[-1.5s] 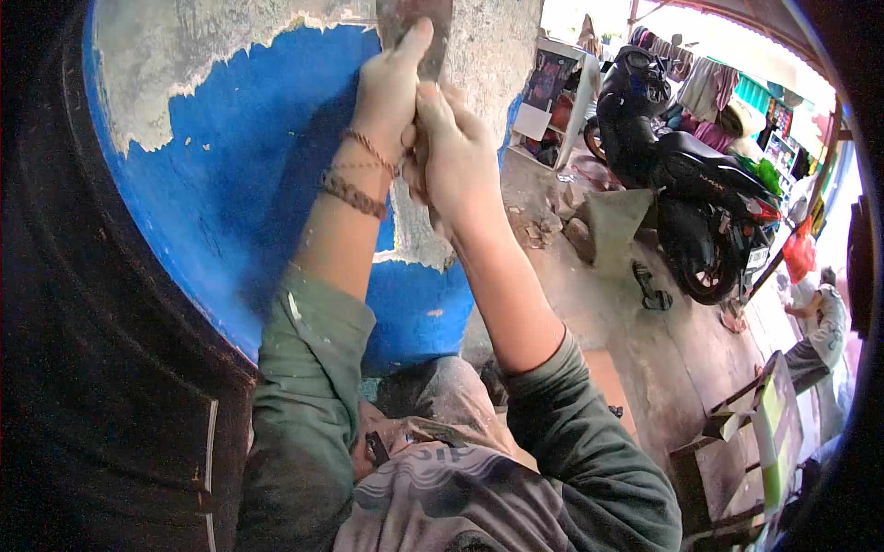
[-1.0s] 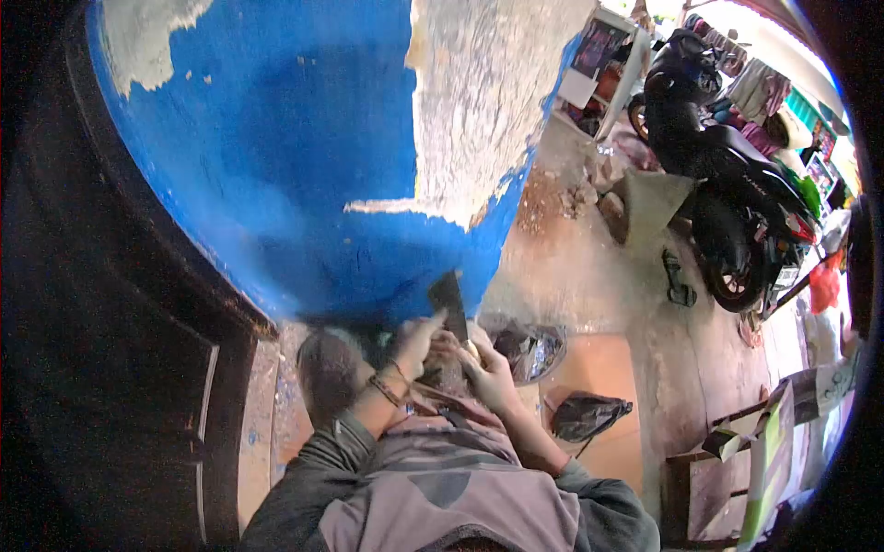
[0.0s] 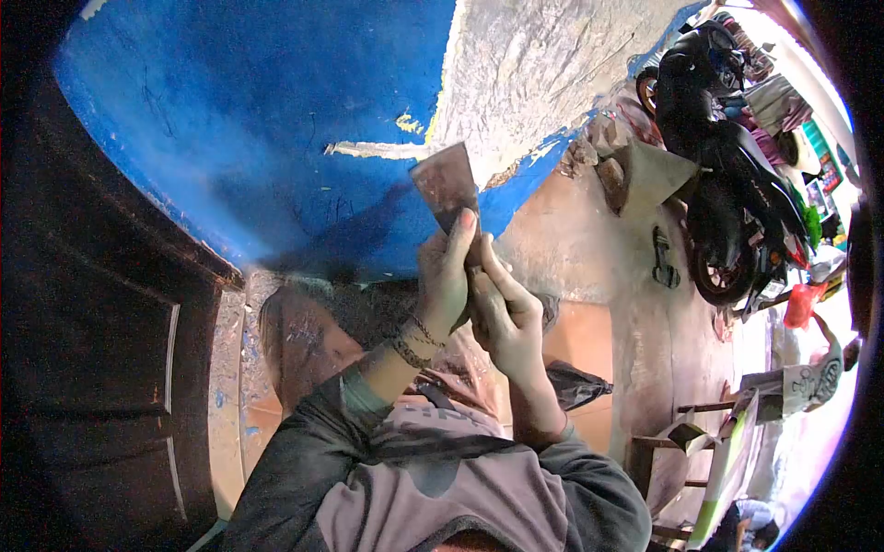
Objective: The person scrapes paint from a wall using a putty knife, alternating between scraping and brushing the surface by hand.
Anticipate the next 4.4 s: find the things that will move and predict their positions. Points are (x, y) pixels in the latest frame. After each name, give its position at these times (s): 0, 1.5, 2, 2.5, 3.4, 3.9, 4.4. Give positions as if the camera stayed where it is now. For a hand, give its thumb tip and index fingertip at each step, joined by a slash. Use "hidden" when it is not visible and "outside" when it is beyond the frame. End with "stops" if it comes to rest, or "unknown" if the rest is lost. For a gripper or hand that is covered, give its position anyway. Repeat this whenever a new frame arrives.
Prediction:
metal putty knife with yellow handle: (461, 228) (433, 206) (428, 214) (436, 232) (420, 236) (422, 224) (452, 172)
left hand: (456, 198)/(476, 227) (431, 190)/(454, 211) (421, 188)/(445, 215) (438, 200)/(450, 222) (404, 271)/(422, 279) (405, 251)/(418, 262) (431, 216)/(440, 241)
right hand: (473, 275)/(474, 236) (457, 265)/(461, 225) (434, 264)/(442, 224) (446, 278)/(459, 233) (426, 171)/(411, 190) (425, 145)/(408, 190) (454, 88)/(433, 133)

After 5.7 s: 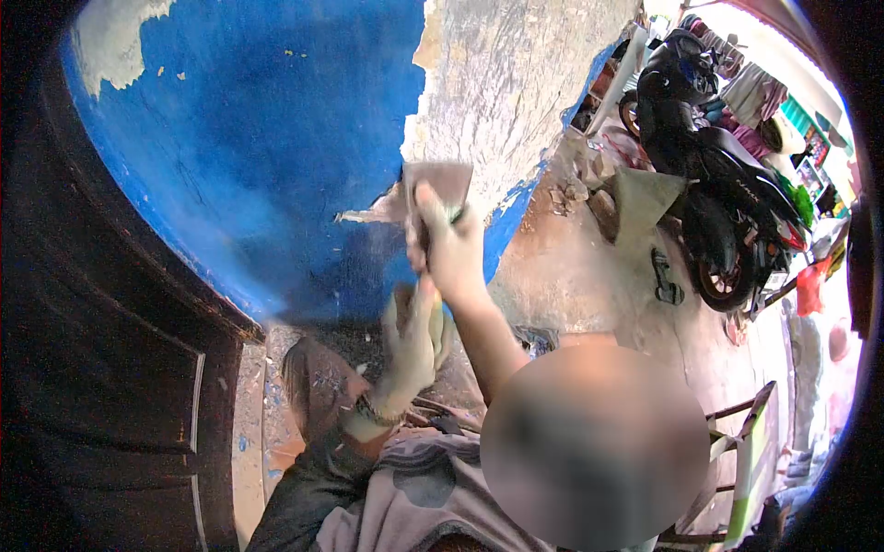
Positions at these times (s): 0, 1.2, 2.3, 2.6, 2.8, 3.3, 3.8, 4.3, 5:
metal putty knife with yellow handle: (430, 255) (442, 176) (454, 122) (449, 153) (453, 49) (463, 123) (477, 57) (467, 43) (439, 314)
left hand: (418, 268)/(429, 280) (421, 207)/(444, 224) (427, 141)/(466, 180) (430, 165)/(466, 182) (434, 63)/(474, 113) (442, 119)/(496, 170) (458, 53)/(516, 95) (437, 51)/(497, 95) (425, 325)/(443, 340)
right hand: (422, 171)/(414, 202) (430, 92)/(419, 120) (445, 21)/(428, 49) (445, 41)/(425, 60) outside outside/(430, 25) outside outside (426, 269)/(422, 279)

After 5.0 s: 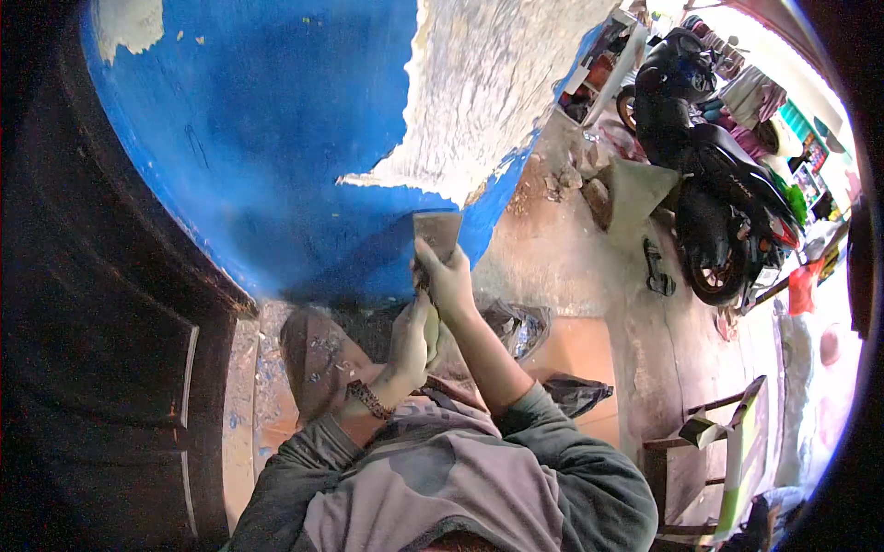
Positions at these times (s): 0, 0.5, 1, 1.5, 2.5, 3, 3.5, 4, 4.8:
metal putty knife with yellow handle: (434, 276) (442, 286) (461, 296) (451, 293) (435, 228) (450, 216) (424, 186) (446, 212) (444, 198)
left hand: (419, 286)/(437, 303) (397, 300)/(403, 317) (389, 168)/(380, 160) (351, 182)/(338, 174) (459, 232)/(470, 199) (457, 199)/(467, 185) (441, 179)/(456, 160) (455, 206)/(468, 197) (460, 198)/(462, 184)
right hand: (422, 231)/(418, 242) (427, 309)/(420, 310) (443, 324)/(449, 307) (440, 325)/(446, 303) (451, 269)/(442, 241) (461, 247)/(459, 218) (443, 231)/(441, 206) (457, 241)/(453, 216) (461, 225)/(448, 202)

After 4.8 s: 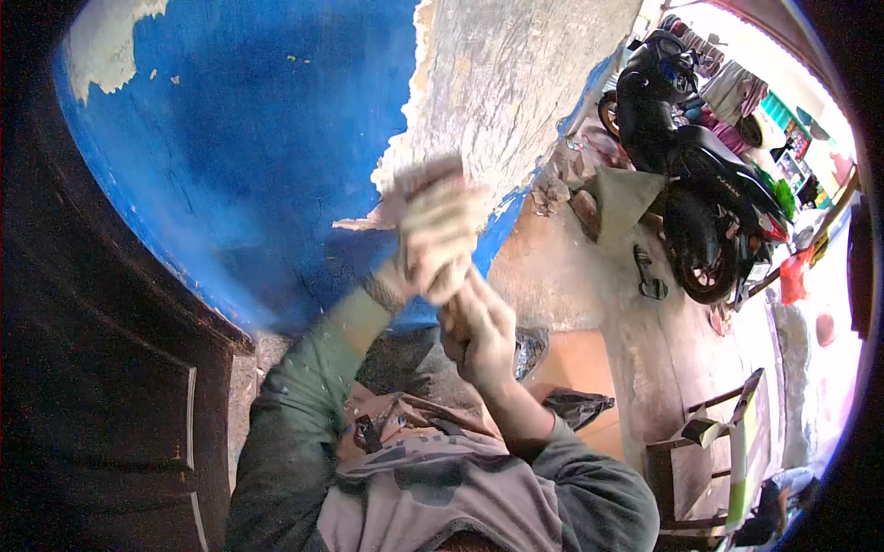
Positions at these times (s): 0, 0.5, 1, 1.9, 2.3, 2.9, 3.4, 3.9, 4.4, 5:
metal putty knife with yellow handle: (449, 248) (435, 212) (429, 208) (441, 228) (444, 220) (480, 111) (480, 132) (459, 179) (470, 137) (519, 0)
left hand: (467, 251)/(467, 233) (453, 226)/(451, 208) (450, 224)/(449, 204) (468, 229)/(459, 213) (469, 225)/(460, 206) (513, 125)/(496, 112) (511, 138)/(494, 120) (487, 175)/(472, 156) (505, 126)/(492, 110) (555, 2)/(531, 8)
right hand: (469, 277)/(452, 249) (445, 265)/(437, 231) (443, 259)/(435, 221) (458, 265)/(452, 228) (457, 258)/(450, 221) (508, 175)/(484, 136) (502, 186)/(479, 148) (473, 218)/(460, 178) (488, 170)/(472, 127) (573, 55)/(526, 28)

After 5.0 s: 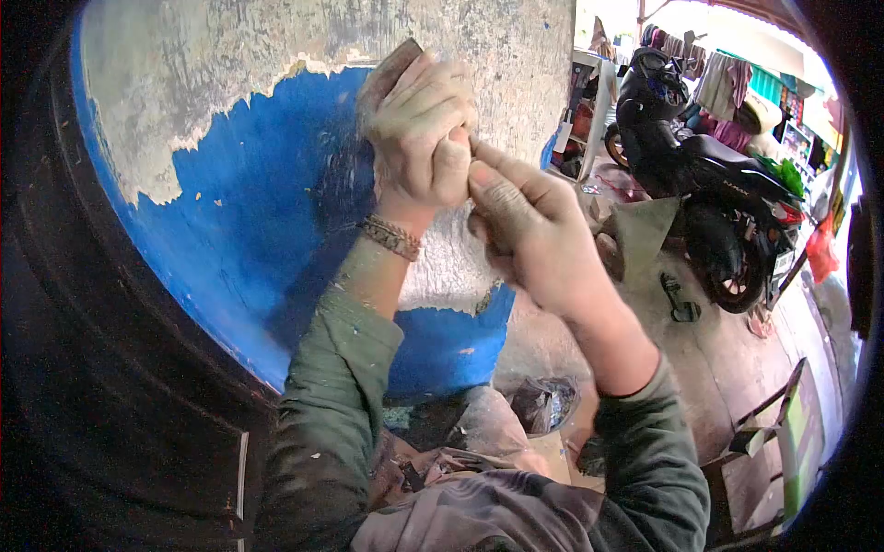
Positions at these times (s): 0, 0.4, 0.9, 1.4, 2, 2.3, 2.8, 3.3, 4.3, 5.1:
metal putty knife with yellow handle: (446, 135) (478, 148) (453, 111) (487, 82) (462, 76) (494, 163) (480, 161) (465, 128) (542, 338) (502, 367)
left hand: (469, 131)/(463, 129) (489, 130)/(481, 127) (485, 88)/(467, 98) (486, 53)/(471, 59) (476, 48)/(470, 49) (502, 144)/(495, 140) (507, 145)/(496, 131) (489, 110)/(493, 61) (473, 247)/(443, 200) (397, 100)/(371, 48)
right hand: (485, 176)/(459, 153) (516, 167)/(487, 170) (545, 159)/(539, 164) (515, 96)/(513, 107) (485, 66)/(480, 79) (532, 191)/(508, 173) (529, 182)/(514, 179) (499, 145)/(492, 132) (550, 370)/(545, 346) (506, 397)/(504, 376)

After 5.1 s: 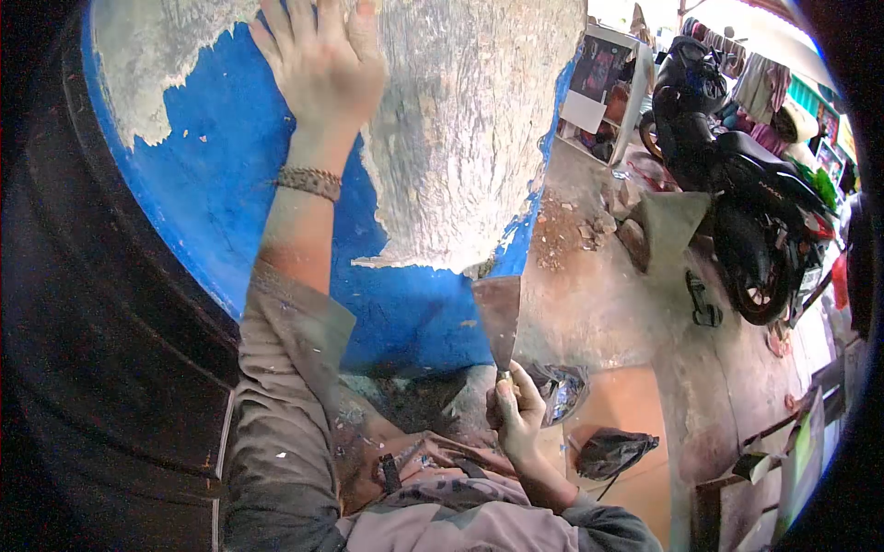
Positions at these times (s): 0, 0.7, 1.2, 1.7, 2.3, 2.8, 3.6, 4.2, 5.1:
metal putty knife with yellow handle: (501, 345) (503, 333) (499, 327) (472, 322) (471, 303) (436, 230) (436, 219) (418, 196) (440, 315)
left hand: (380, 14)/outside (464, 129)/(440, 60) (435, 280)/(421, 239) (409, 186)/(378, 129) (396, 202)/(380, 153) (417, 245)/(430, 203) (417, 234)/(425, 193) (399, 213)/(407, 165) (415, 318)/(423, 295)
right hand: (501, 380)/(504, 356) (503, 374)/(502, 347) (502, 366)/(499, 337) (481, 366)/(481, 334) (477, 347)/(473, 315) (440, 280)/(456, 239) (440, 270)/(451, 229) (418, 248)/(435, 209) (449, 343)/(448, 323)

